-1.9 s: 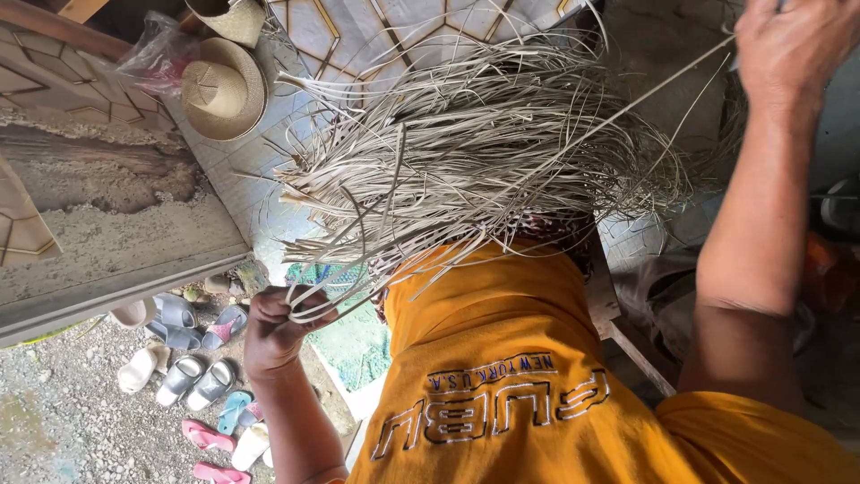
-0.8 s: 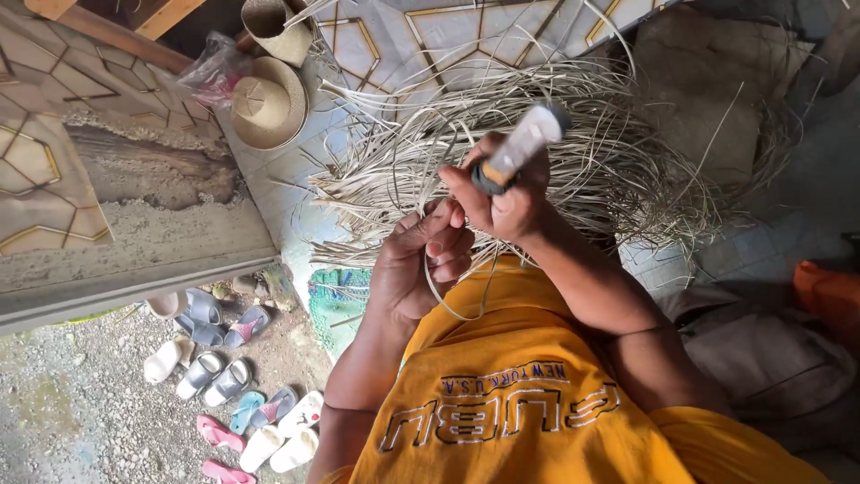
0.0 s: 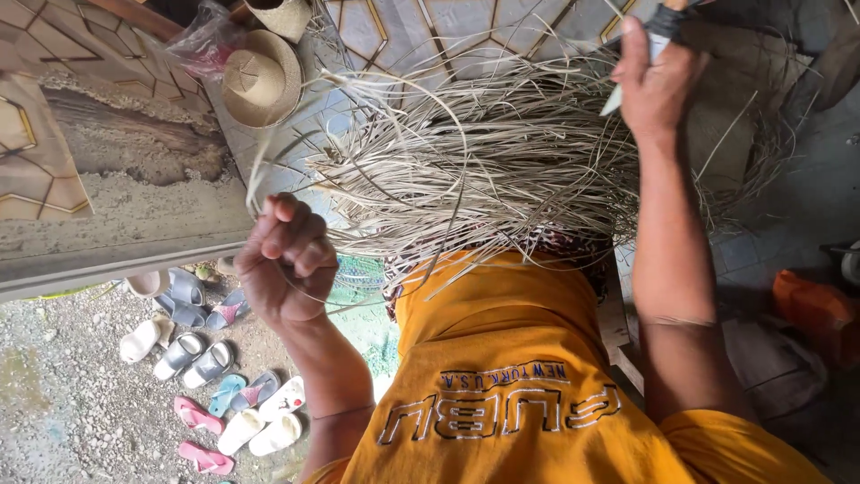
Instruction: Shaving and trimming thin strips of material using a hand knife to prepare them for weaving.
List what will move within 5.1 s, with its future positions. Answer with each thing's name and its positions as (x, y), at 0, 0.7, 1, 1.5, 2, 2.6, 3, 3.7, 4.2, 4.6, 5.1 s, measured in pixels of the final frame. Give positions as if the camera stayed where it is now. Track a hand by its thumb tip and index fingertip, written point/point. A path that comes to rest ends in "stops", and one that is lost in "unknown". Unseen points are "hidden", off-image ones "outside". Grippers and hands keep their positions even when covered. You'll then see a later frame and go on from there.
knife with a wrapped blade and metal-edged handle: (658, 32) (831, 76) (816, 113) (719, 87) (815, 187) (653, 169) (678, 214) (771, 17) (741, 82) (718, 134) (688, 199)
small bunch of long pale strips: (289, 121) (206, 136) (84, 121) (586, 171) (484, 87) (558, 171) (594, 181) (387, 121) (160, 90) (543, 134) (551, 137)
left hand: (273, 214)/(269, 209) (124, 223)/(107, 186) (9, 186)/(60, 130) (535, 200)/(536, 181) (459, 142)/(473, 159) (495, 209)/(515, 225) (520, 241)/(538, 262) (322, 199)/(320, 223) (145, 222)/(130, 219) (498, 187)/(518, 173) (520, 189)/(535, 207)
right hand: (630, 24)/(619, 63) (846, 42)/(799, 94) (807, 84)/(772, 129) (635, 133)/(640, 120) outside/(841, 168) (617, 196)/(544, 131) (565, 263)/(546, 209) (708, 17)/(697, 29) outside/(853, 118) unknown

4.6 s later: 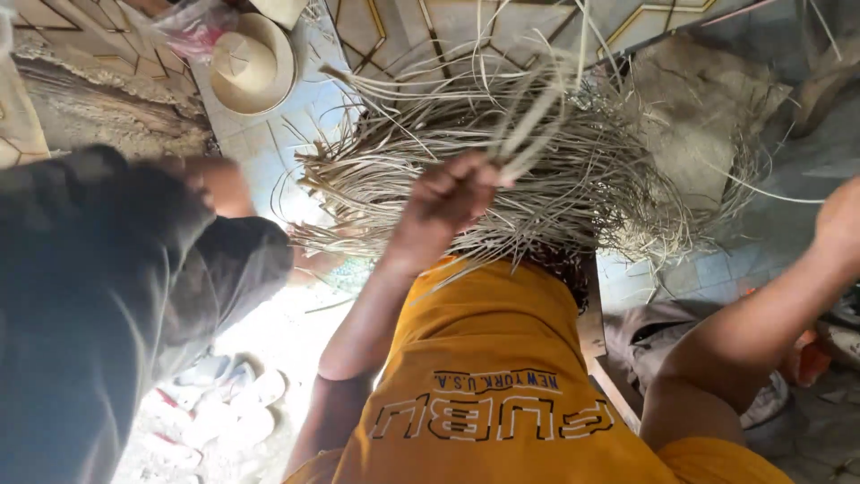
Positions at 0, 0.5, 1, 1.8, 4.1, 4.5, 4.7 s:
knife with a wrapped blade and metal-edged handle: (702, 134) (672, 198) (588, 177) (597, 27) outside outside outside
small bunch of long pale strips: (531, 128) (539, 131) (517, 121) (412, 200) outside outside outside
left hand: (484, 181)/(505, 167) (506, 183)/(521, 202) (470, 214)/(478, 239) (316, 295)/(331, 286) outside/(202, 26) (200, 13)/(250, 17) (201, 38)/(247, 38)

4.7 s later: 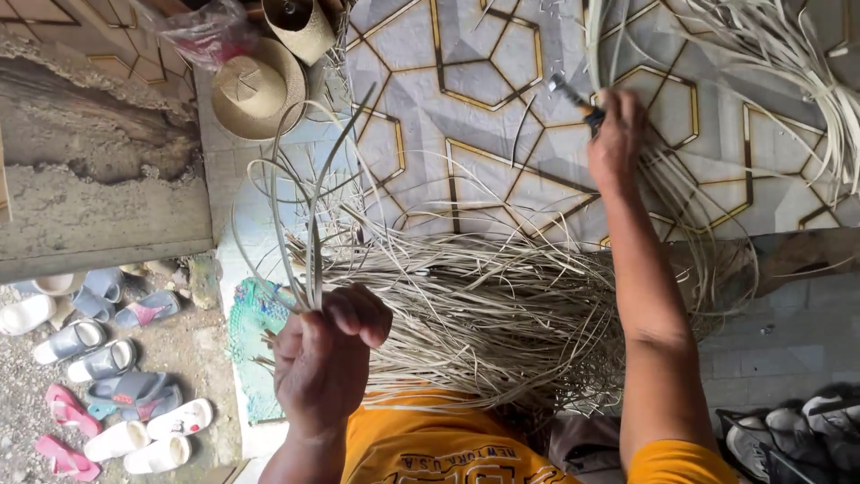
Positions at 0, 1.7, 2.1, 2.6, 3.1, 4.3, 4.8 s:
knife with a wrapped blade and metal-edged handle: (580, 105) hidden outside outside (613, 473) (723, 367) (746, 369)
small bunch of long pale strips: (309, 229) (547, 364) (559, 442) (545, 449) (556, 429) (474, 377) (325, 368)
loose bundle of long pale strips: (642, 141) (430, 305) stops
left hand: (308, 317)/(353, 335) (423, 353)/(429, 351) (505, 460)/(516, 466) (513, 463)/outside (508, 483)/outside outside outside
right hand: (601, 128)/(605, 91) outside/(856, 480) outside/(628, 474) outside/(541, 427) (556, 429)/(541, 430) (691, 346)/(680, 352) (718, 347)/(702, 356)

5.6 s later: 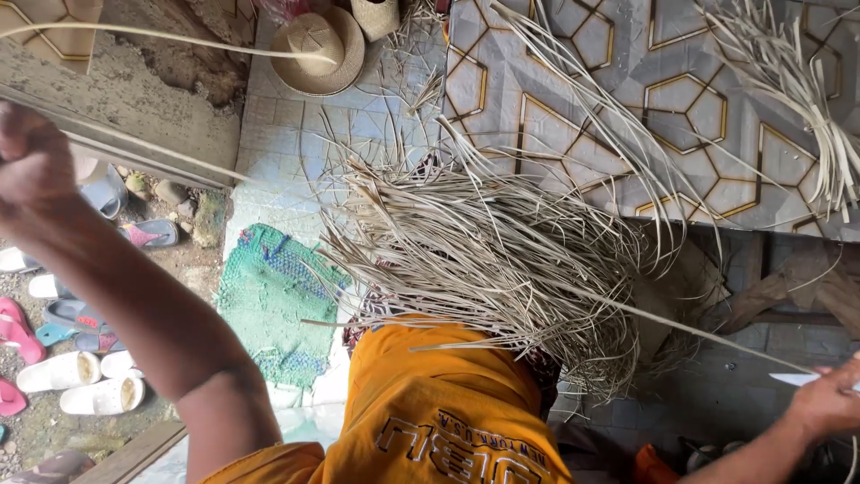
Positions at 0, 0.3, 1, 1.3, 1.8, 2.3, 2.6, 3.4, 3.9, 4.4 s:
knife with a wrapped blade and metal-edged handle: (813, 382) (811, 374) (806, 350) (689, 289) (673, 257) (759, 395) (787, 442) (652, 251) (635, 248) (656, 239)
small bunch of long pale strips: (417, 242) (444, 232) (530, 201) (582, 182) (588, 267) (624, 299) (626, 285) (589, 256) (586, 258) (578, 265)

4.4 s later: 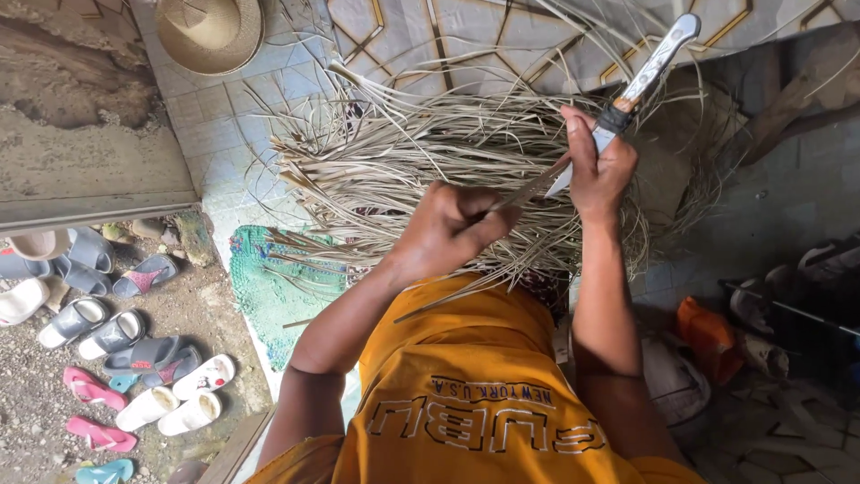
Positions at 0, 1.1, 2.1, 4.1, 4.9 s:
knife with a wrapped blade and metal-edged handle: (619, 112) (584, 104) (615, 82) (741, 86) (400, 244)
small bunch of long pale strips: (531, 188) (438, 116) (476, 168) (225, 150) (274, 178)
left hand: (511, 223)/(488, 245) (463, 174)/(466, 150) (484, 214)/(450, 228) (221, 165)/(206, 146) (294, 328)/(319, 395)
right hand: (576, 122)/(565, 111) (554, 121)/(558, 140) (580, 94)/(574, 93) (767, 65)/(746, 66) (260, 296)/(289, 305)

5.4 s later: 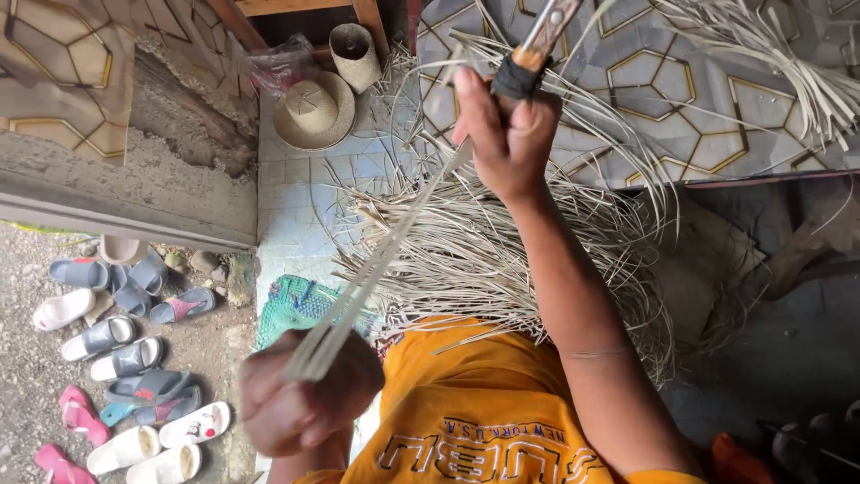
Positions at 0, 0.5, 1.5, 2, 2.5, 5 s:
knife with a wrapped blade and metal-edged handle: (524, 67) (594, 80) (537, 126) (661, 166) (736, 210) (790, 237)
small bunch of long pale strips: (383, 255) (283, 240) (498, 185) (390, 231) (283, 124) hidden
left hand: (321, 406)/(319, 430) outside (492, 209)/(473, 219) (377, 256)/(341, 256) (345, 197)/(331, 195) (491, 198)/(494, 200)
right hand: (467, 82)/(463, 113) (558, 85)/(561, 126) (526, 146)/(537, 176) (648, 168)/(644, 200) (752, 155)/(719, 196) (736, 243)/(752, 234)

